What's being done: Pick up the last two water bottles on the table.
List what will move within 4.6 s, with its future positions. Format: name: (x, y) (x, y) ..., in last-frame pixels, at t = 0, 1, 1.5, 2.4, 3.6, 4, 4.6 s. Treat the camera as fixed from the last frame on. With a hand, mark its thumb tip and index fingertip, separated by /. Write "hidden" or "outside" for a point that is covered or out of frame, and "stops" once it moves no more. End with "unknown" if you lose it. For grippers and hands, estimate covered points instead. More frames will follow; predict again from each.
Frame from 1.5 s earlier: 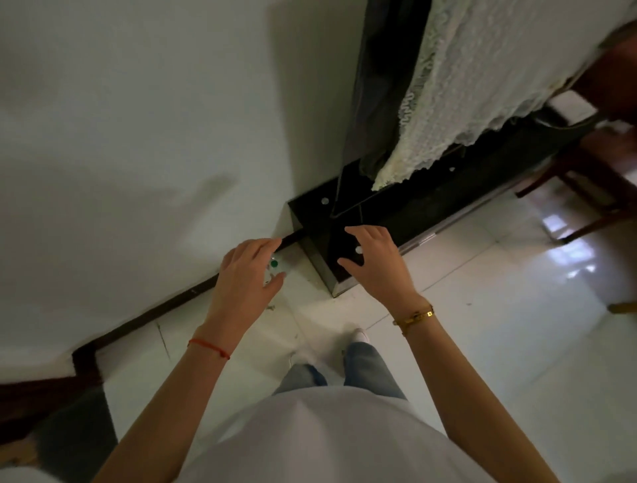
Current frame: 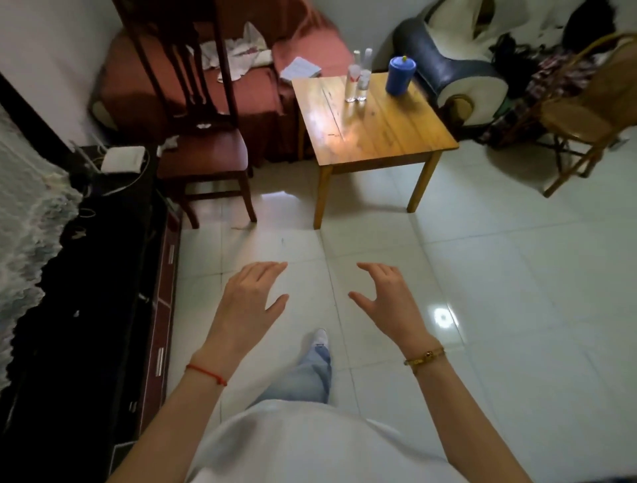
left hand: (285, 295)/(282, 263) (370, 121)/(371, 103) (402, 74)/(399, 57) (376, 31)/(372, 16) (362, 43)/(360, 37) (362, 53)/(361, 48) (357, 54)/(359, 51)
right hand: (350, 292)/(360, 261) (414, 133)/(423, 118) (436, 82)/(439, 68) (399, 39)/(401, 29) (371, 42)/(370, 37) (369, 50)/(369, 46) (371, 53)/(369, 49)

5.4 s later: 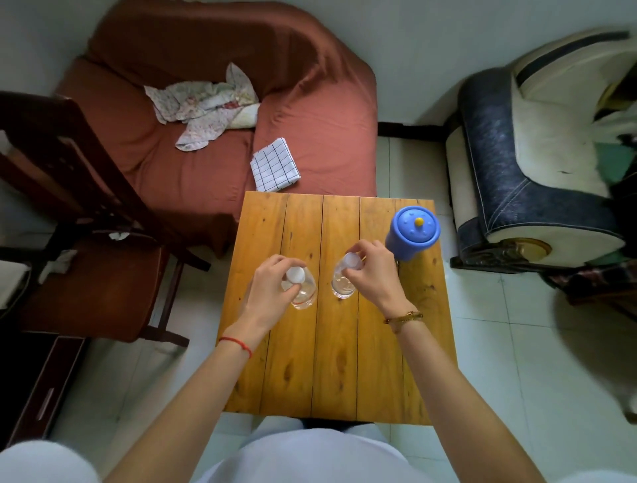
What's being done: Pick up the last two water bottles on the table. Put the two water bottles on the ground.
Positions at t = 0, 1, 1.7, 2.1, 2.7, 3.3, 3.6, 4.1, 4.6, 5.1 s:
clear water bottle with red label: (301, 287) (264, 425) outside outside outside hidden hidden hidden hidden hidden
clear water bottle with pale blue label: (345, 277) (319, 388) outside outside outside outside hidden hidden hidden hidden
left hand: (299, 284)/(305, 264) (255, 452)/(256, 422) outside outside outside unknown
right hand: (347, 266)/(349, 252) (312, 405)/(307, 385) outside outside outside outside unknown

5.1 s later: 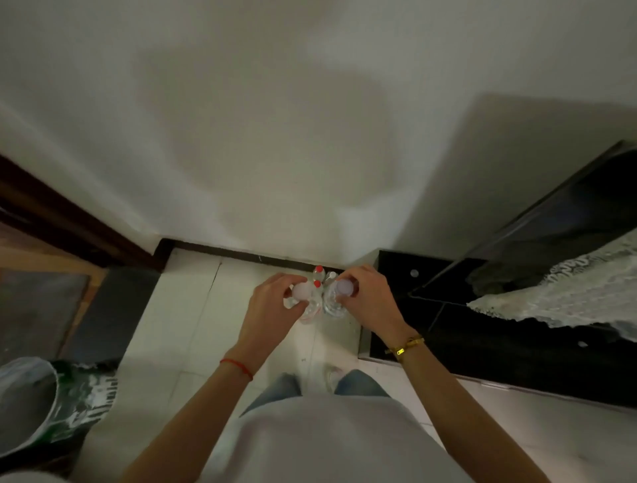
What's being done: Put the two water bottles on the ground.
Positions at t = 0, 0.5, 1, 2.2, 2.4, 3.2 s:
clear water bottle with red label: (308, 301) (300, 272) (305, 283) (309, 301) stops
clear water bottle with pale blue label: (337, 298) (322, 275) (318, 284) (320, 302) stops
left hand: (305, 303)/(305, 283) (299, 276)/(301, 262) (305, 285)/(306, 276) (310, 300)/(312, 295) (310, 301)/(313, 295) (309, 296)/(310, 286)
right hand: (338, 292)/(340, 284) (325, 274)/(328, 266) (318, 282)/(321, 279) (322, 300)/(324, 298) (322, 301)/(324, 298) (322, 297)/(325, 288)

